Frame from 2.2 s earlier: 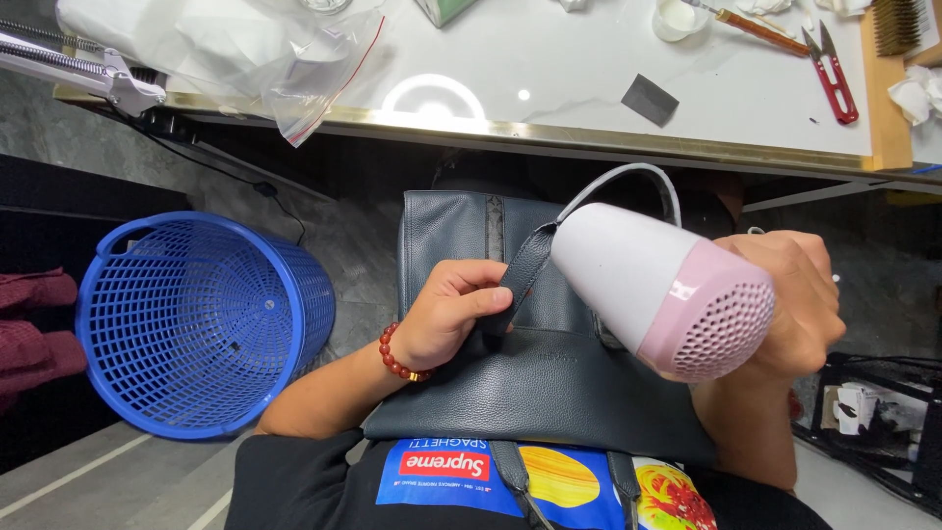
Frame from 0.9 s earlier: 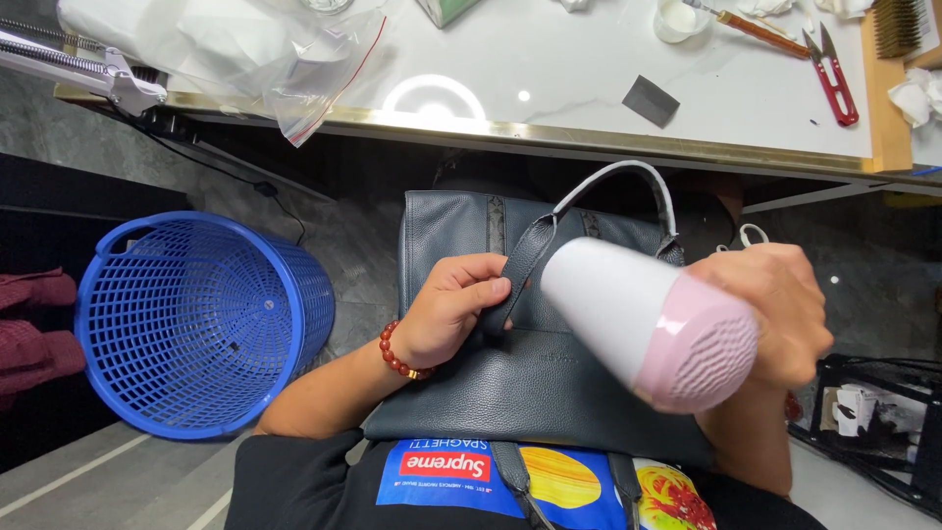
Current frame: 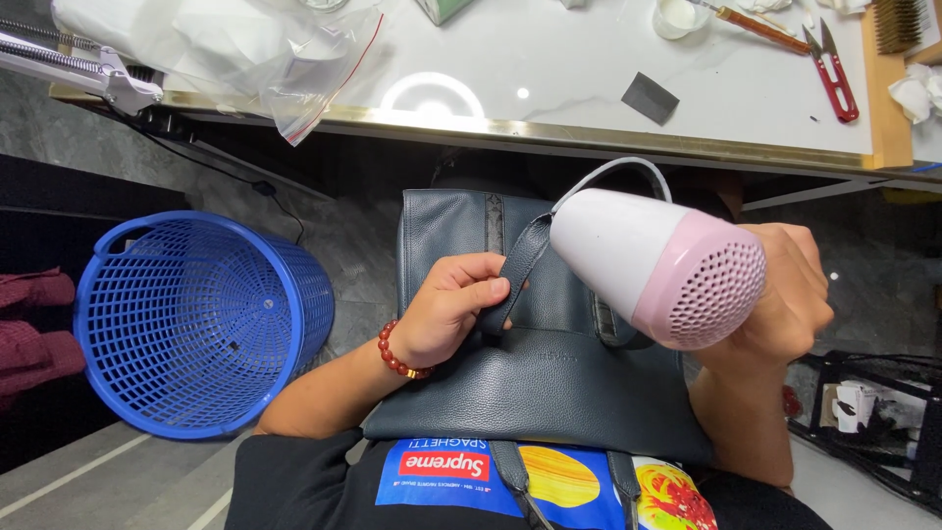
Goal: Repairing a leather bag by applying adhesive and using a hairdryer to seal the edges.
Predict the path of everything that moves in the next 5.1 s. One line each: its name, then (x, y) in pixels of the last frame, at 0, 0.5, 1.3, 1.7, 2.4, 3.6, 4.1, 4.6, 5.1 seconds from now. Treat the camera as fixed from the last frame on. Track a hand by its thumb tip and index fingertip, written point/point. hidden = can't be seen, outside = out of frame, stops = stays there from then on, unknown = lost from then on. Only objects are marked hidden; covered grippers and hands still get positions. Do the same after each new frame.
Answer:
white and pink hair dryer: (658, 268) (639, 294) (645, 293) (688, 251) (681, 264) (634, 337) (631, 363) (654, 354) (670, 303)
left hand: (502, 285)/(519, 288) (503, 285)/(520, 288) (503, 285)/(523, 284) (502, 283)/(516, 286) (505, 297)/(520, 298) (506, 304)/(515, 306) stops
right hand: (648, 265)/(697, 244) (654, 266)/(688, 250) (655, 271)/(687, 247) (687, 241)/(730, 216) (657, 264)/(714, 236) (671, 290)/(686, 271) (660, 350)/(673, 327) (678, 338)/(693, 313) (640, 312)/(718, 258)

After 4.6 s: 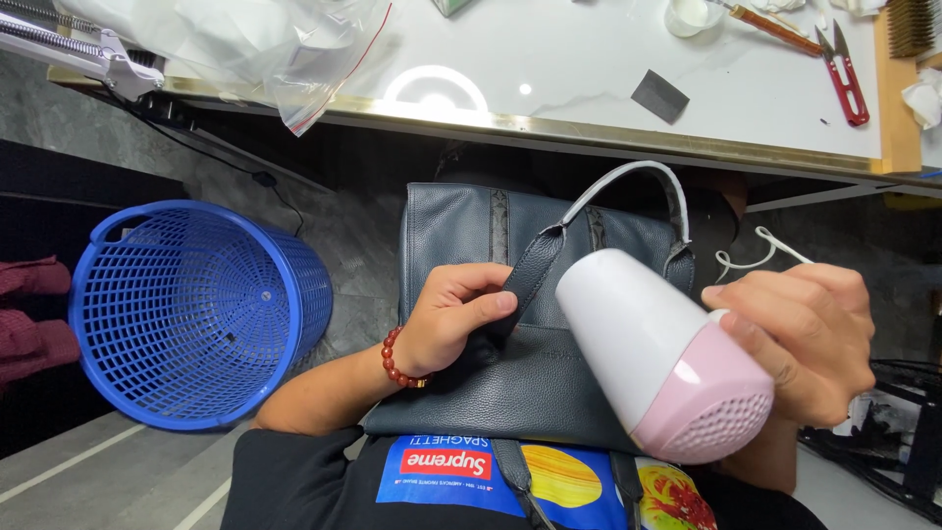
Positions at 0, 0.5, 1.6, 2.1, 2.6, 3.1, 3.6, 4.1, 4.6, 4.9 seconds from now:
white and pink hair dryer: (664, 356) (682, 304) (678, 301) (646, 331) (644, 340) (644, 342) (649, 330) (659, 321) (667, 311) (668, 315)
right hand: (688, 340)/(706, 315) (651, 312)/(734, 260) (675, 259)/(726, 256) (666, 289)/(697, 265) (659, 299)/(692, 271) (661, 307)/(692, 280) (672, 307)/(704, 274) (674, 296)/(716, 261) (674, 281)/(716, 255) (672, 282)/(722, 262)

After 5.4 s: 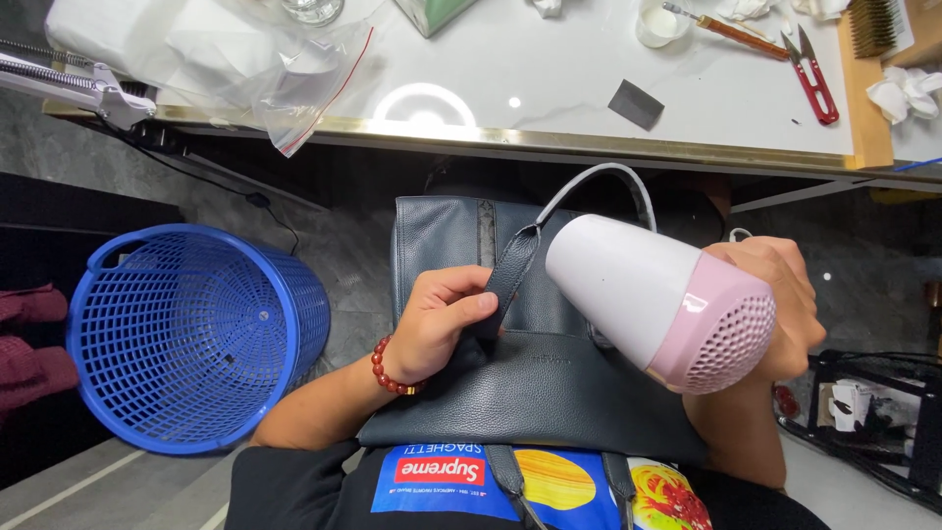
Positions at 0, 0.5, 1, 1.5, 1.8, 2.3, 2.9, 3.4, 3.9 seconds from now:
white and pink hair dryer: (661, 303) (650, 290) (659, 289) (653, 330) (695, 329) (630, 368) (716, 284) (918, 155) outside
dark blue leather bag: (530, 343) (531, 344) (532, 343) (531, 338) (531, 326) (522, 328) (531, 326) (555, 318) (571, 297)
left hand: (490, 302)/(511, 295) (490, 303)/(508, 302) (500, 312)/(509, 315) (484, 289)/(499, 281) (507, 266)/(515, 258) (487, 250)/(505, 251) (483, 251)/(504, 251) (492, 288)/(515, 264) (499, 273)/(518, 286)
right hand: (661, 263)/(695, 255) (662, 258)/(693, 254) (666, 264)/(697, 257) (655, 294)/(683, 264) (674, 300)/(721, 271) (658, 325)/(679, 294) (711, 257)/(738, 239) (783, 203)/(854, 171) outside

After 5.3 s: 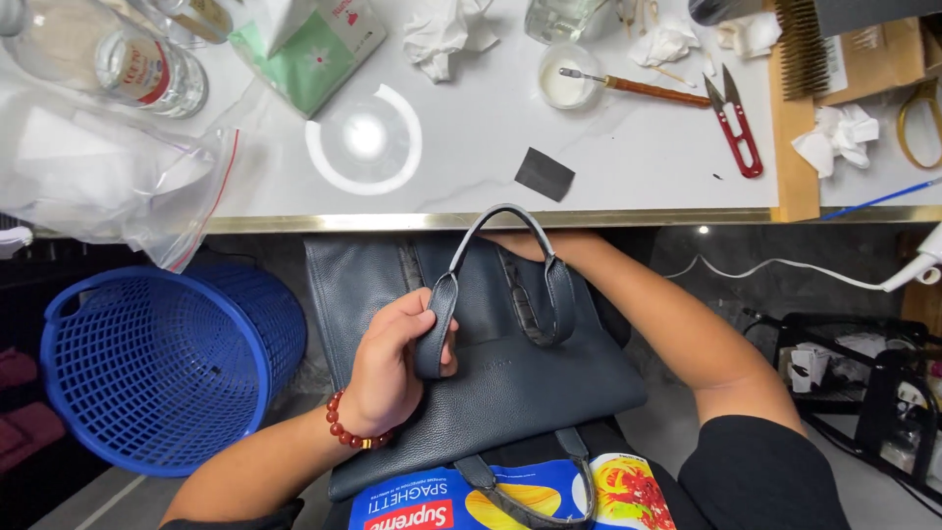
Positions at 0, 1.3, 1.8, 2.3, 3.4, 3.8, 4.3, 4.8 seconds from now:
dark blue leather bag: (478, 358) (519, 338) (516, 320) (499, 303) (500, 308) (497, 309) (501, 317) (548, 311)
left hand: (426, 316)/(447, 327) (465, 217)/(501, 232) (460, 226)/(491, 242) (468, 243)/(496, 260) stops
right hand: (476, 229)/(473, 218) (575, 242)/(575, 236) (515, 269)/(517, 236) (500, 268)/(514, 210) (491, 283)/(494, 234) (497, 275)/(506, 214) (552, 232)/(554, 225) (733, 86)/(739, 74)

